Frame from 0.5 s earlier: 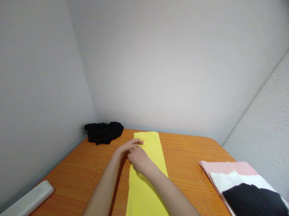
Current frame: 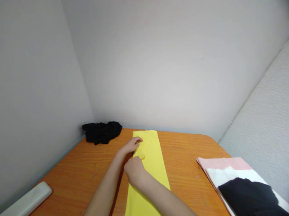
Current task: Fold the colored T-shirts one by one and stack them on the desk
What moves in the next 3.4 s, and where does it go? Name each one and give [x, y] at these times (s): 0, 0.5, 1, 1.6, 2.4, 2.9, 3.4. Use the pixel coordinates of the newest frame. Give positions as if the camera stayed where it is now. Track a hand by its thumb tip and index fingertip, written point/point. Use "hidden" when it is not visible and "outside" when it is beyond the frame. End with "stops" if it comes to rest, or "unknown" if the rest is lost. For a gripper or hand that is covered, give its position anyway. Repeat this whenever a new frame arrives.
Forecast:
yellow T-shirt: [149, 173] [150, 183] [149, 211] outside outside [154, 211] [152, 201]
left hand: [138, 145]/[142, 142] [146, 146]/[145, 142] [145, 153]/[147, 148] outside unknown
right hand: [131, 173]/[129, 170] [124, 196]/[130, 171] outside outside outside [170, 167]/[170, 171] [172, 174]/[176, 175]

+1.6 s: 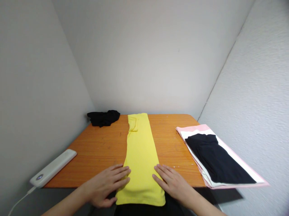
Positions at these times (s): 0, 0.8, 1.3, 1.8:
yellow T-shirt: [140, 157] [143, 169] [143, 153] [143, 152]
right hand: [165, 182]/[154, 178] [172, 199]/[172, 204] [154, 131]/[155, 135] [156, 136]/[159, 137]

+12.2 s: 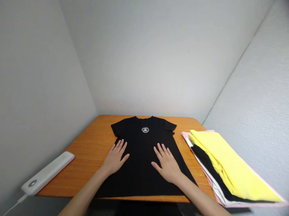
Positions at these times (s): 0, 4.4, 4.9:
black T-shirt with white logo: [144, 156] [129, 168] [131, 165]
right hand: [153, 163]/[154, 148] [119, 121]/[120, 123] [132, 132]/[136, 126]

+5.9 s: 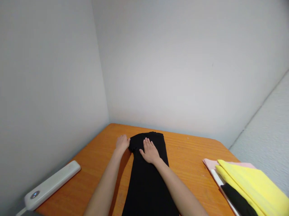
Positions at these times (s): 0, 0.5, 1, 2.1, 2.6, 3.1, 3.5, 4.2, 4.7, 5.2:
black T-shirt with white logo: [148, 177] [146, 166] [145, 167] [150, 171] [149, 169] [149, 173] [150, 173] [150, 192] [151, 191] [152, 195]
left hand: [129, 139]/[127, 139] [133, 137]/[131, 139] [137, 133]/[136, 136] [148, 158]/[151, 150] [149, 159]/[151, 149] [149, 159]/[151, 149] [149, 158]/[151, 149] [131, 145]/[134, 142] [134, 160]/[139, 157] outside
right hand: [140, 149]/[144, 140] [141, 149]/[144, 140] [137, 155]/[144, 144] [136, 151]/[136, 152] [141, 134]/[143, 134] [141, 133]/[143, 133] [151, 147]/[149, 141] [155, 151]/[156, 141] [154, 192]/[156, 169] outside

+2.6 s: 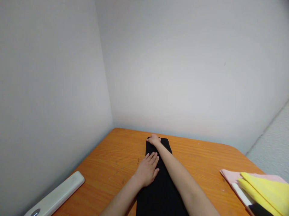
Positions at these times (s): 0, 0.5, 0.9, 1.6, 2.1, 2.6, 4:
black T-shirt with white logo: [159, 181] [159, 185] [161, 187] [164, 211] [164, 210] outside [169, 210]
left hand: [160, 170]/[160, 158] [160, 170]/[160, 157] [160, 169]/[160, 158] [139, 154]/[142, 150] [142, 172]/[148, 167] outside [153, 170]/[150, 166]
right hand: [147, 140]/[149, 140] [148, 139]/[150, 138] [160, 155]/[157, 148] [166, 161]/[166, 148] [170, 213]/[168, 183] outside [184, 180]/[183, 175]

